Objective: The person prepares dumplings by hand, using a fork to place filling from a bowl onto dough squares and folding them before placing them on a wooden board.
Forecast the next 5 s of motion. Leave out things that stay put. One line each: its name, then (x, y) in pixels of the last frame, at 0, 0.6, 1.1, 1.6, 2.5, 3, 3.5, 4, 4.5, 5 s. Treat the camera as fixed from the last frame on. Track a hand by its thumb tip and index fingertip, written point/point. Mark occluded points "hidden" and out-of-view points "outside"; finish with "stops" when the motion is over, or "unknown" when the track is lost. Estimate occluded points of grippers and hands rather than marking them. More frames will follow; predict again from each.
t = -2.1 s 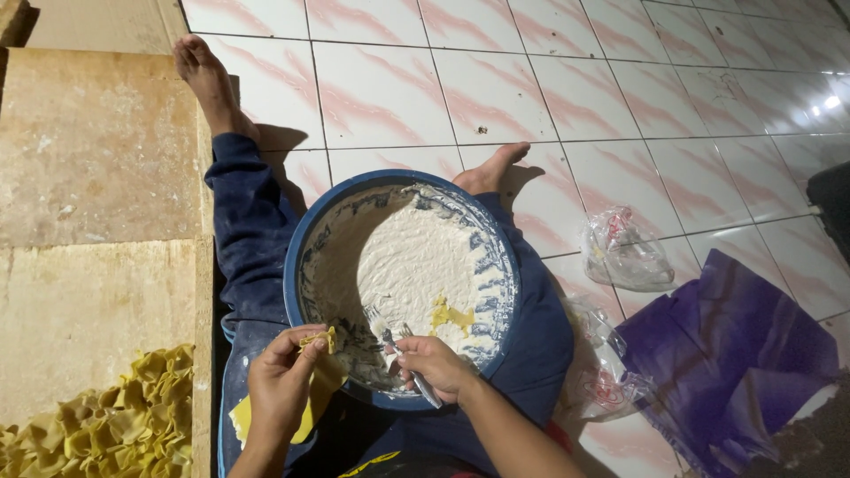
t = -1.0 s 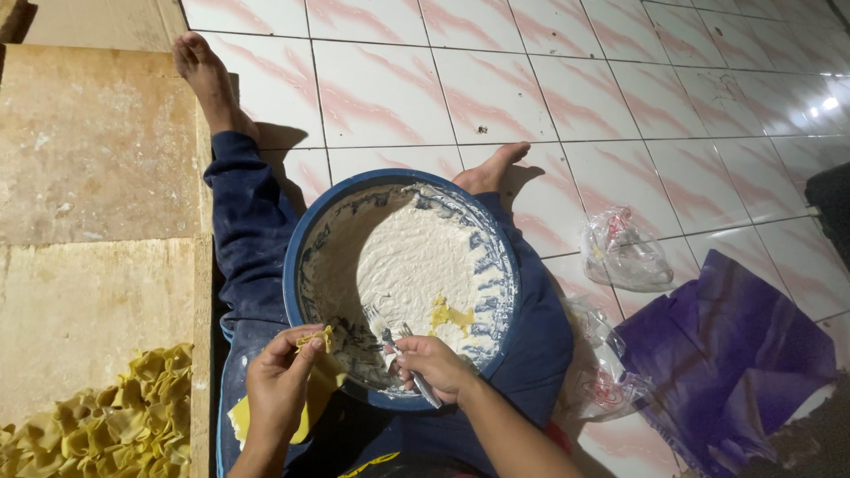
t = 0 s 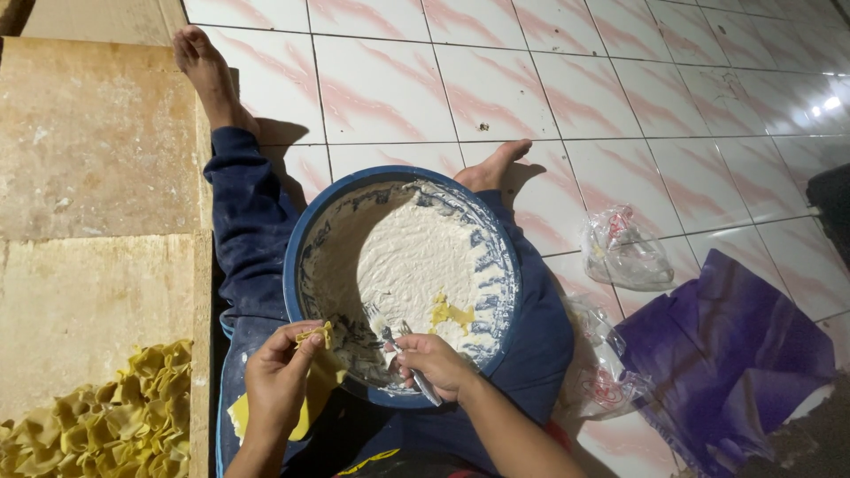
metal fork: (405, 361) (407, 361) (410, 354) (409, 357) (427, 328) (406, 327) (405, 290) (407, 312) (436, 306) (406, 325)
folded yellow dumpling: (315, 335) (281, 333) (38, 427) (113, 369) hidden hidden hidden hidden hidden hidden
yellow dough square: hidden hidden (337, 374) (337, 374) (326, 372) (324, 356) (306, 321) (377, 305) (348, 293) (330, 314)
left hand: (319, 335)/(321, 331) (283, 334)/(284, 331) (38, 418)/(22, 422) (123, 367)/(113, 372) (337, 399)/(328, 379) (337, 370)/(334, 370) (289, 321)/(295, 307) (343, 283)/(374, 284) (304, 285)/(335, 282) (290, 291)/(328, 299)
right hand: (397, 358)/(386, 349) (396, 359)/(387, 348) (413, 364)/(403, 353) (411, 365)/(401, 356) (436, 333)/(432, 336) (413, 338)/(413, 343) (421, 301)/(410, 293) (423, 323)/(413, 308) (443, 323)/(435, 315) (426, 334)/(416, 333)

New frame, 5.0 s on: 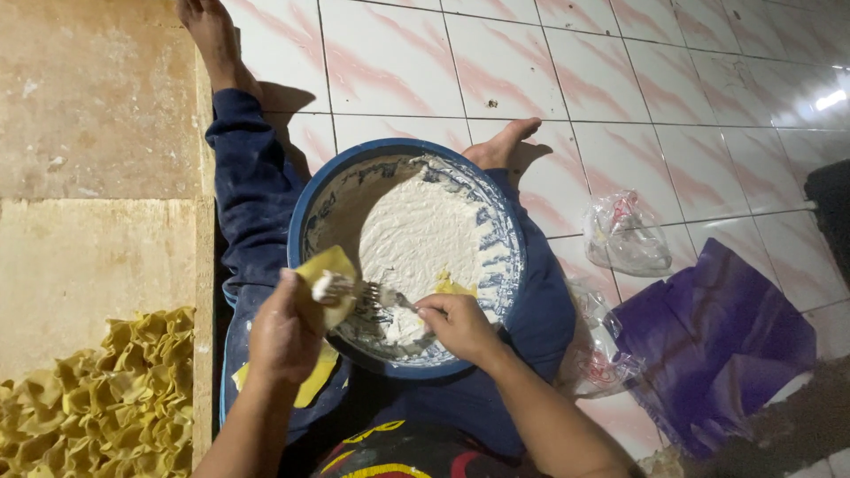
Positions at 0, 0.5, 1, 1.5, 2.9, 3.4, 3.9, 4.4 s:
metal fork: (402, 301) (417, 307) (383, 306) (359, 311) (399, 308) (379, 338) (422, 300) (400, 315)
yellow dough square: (327, 288) (272, 310) (280, 312) (323, 311) (357, 317) (359, 318) (380, 323) (383, 320)
left hand: (288, 262)/(326, 272) (208, 314)/(228, 321) (216, 322)/(240, 319) (279, 290)/(309, 286) (355, 323)/(375, 301) (375, 328)/(379, 309) (379, 328)/(379, 307) (382, 341)/(388, 312)
right hand: (422, 311)/(413, 309) (426, 315)/(417, 315) (385, 308)/(377, 309) (380, 320)/(366, 310) (384, 309)/(380, 305) (376, 326)/(365, 321) (402, 309)/(398, 309) (392, 322)/(391, 312)

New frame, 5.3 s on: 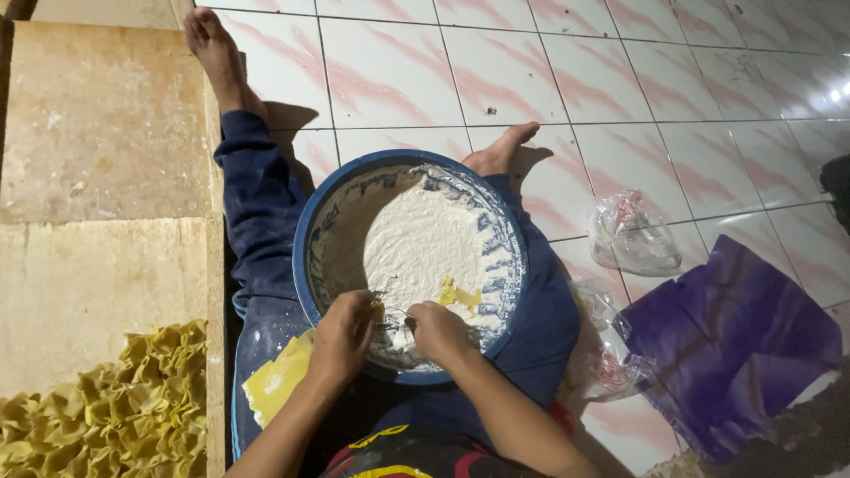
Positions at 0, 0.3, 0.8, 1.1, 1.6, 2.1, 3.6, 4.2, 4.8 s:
left hand: (374, 318)/(372, 302) (377, 314)/(382, 308) (381, 312)/(386, 306) stops

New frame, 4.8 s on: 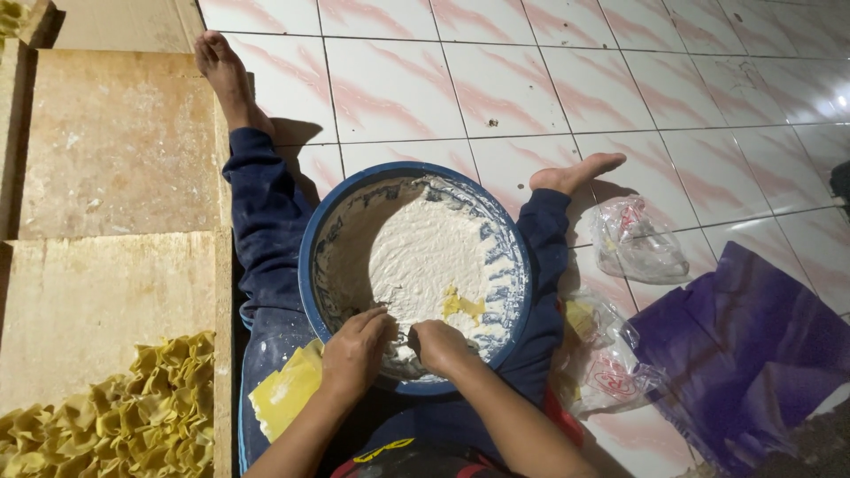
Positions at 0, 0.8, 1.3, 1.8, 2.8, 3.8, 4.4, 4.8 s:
metal fork: (408, 333) (407, 334) (407, 334) (406, 335) (407, 338) (410, 349) (417, 342) (428, 311)
yellow dough square: (301, 373) (301, 373) (301, 373) (301, 373) (301, 373) (301, 373) (301, 373) (324, 374)
left hand: (389, 328)/(389, 317) (386, 328)/(388, 315) (388, 328)/(387, 315) (385, 329)/(386, 316) (381, 332)/(386, 318) (125, 372)/(114, 375) (280, 400)/(276, 392) (335, 417)/(331, 419)
right hand: (422, 351)/(416, 347) (422, 349)/(415, 345) (423, 349)/(415, 347) (421, 350)/(415, 346) (421, 351)/(413, 349) (415, 354)/(415, 353) (420, 343)/(418, 343) (432, 312)/(430, 318)

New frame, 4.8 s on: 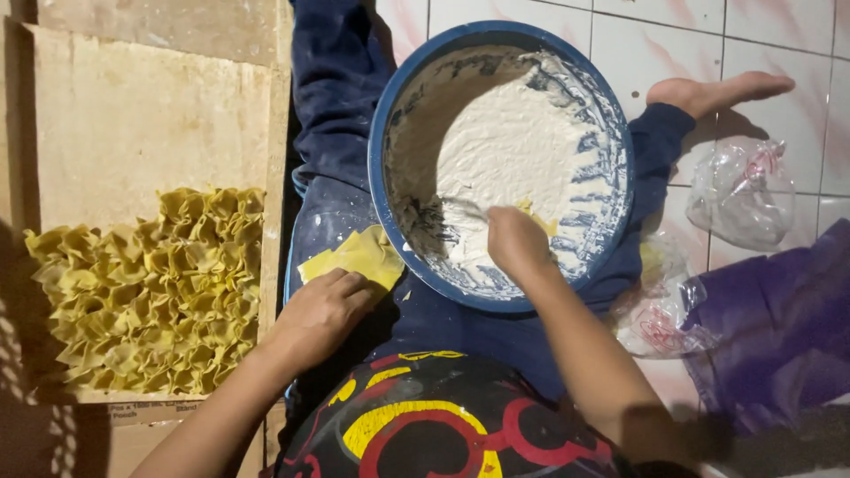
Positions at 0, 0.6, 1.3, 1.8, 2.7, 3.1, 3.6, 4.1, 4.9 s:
metal fork: (483, 216) (450, 235) (456, 236) (453, 232) (448, 220) (451, 231) (463, 246) (486, 275) (477, 271)
yellow dough square: (368, 262) (346, 259) (416, 238) (414, 225) (338, 217) (423, 224) (425, 229) (469, 234) (469, 247)
left hand: (371, 304)/(366, 304) (308, 246)/(319, 249) (395, 229)/(389, 201) (420, 243)/(420, 244) (328, 218)/(328, 211) (388, 196)/(413, 193) (382, 200)/(418, 190) (450, 222)/(474, 222) (460, 257)/(471, 242)
right hand: (489, 219)/(482, 224) (457, 233)/(450, 232) (442, 250)/(444, 245) (432, 242)/(432, 245) (450, 241)/(440, 231) (466, 252)/(459, 229) (455, 254)/(463, 222) (488, 280)/(472, 233) (464, 269)/(468, 248)

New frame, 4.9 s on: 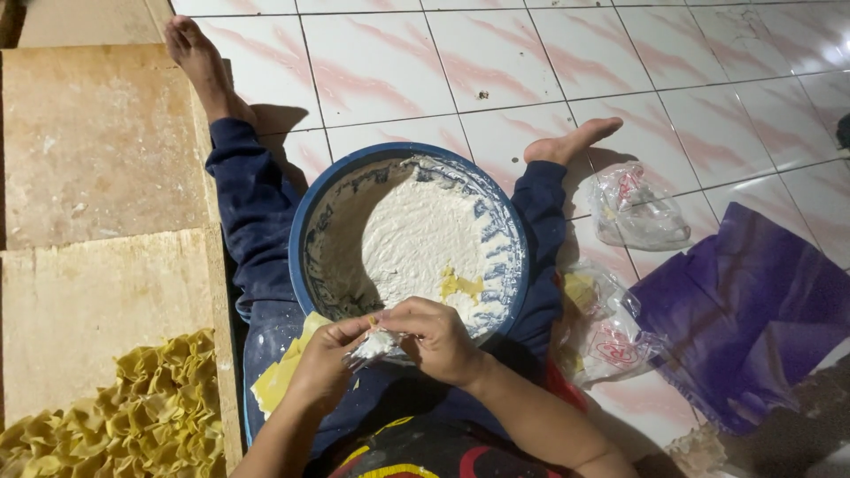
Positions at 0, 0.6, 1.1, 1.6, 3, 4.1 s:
metal fork: (390, 341) (421, 299) (403, 304) (367, 323) (425, 284) (379, 309)
yellow dough square: (373, 323) (388, 329) (382, 323) (358, 345) hidden hidden
yellow dough square: (313, 333) (313, 333) (313, 333) (313, 333) (328, 323) (337, 318)
left hand: (382, 334)/(391, 318) (379, 329)/(386, 314) (379, 330)/(374, 313) (364, 350)/(360, 325) (365, 341)/(362, 334) (301, 306)/(330, 303)
right hand: (381, 343)/(376, 324) (405, 312)/(406, 319) (384, 338)/(389, 317) (373, 334)/(365, 332) (435, 295)/(441, 300) (395, 315)/(385, 305)

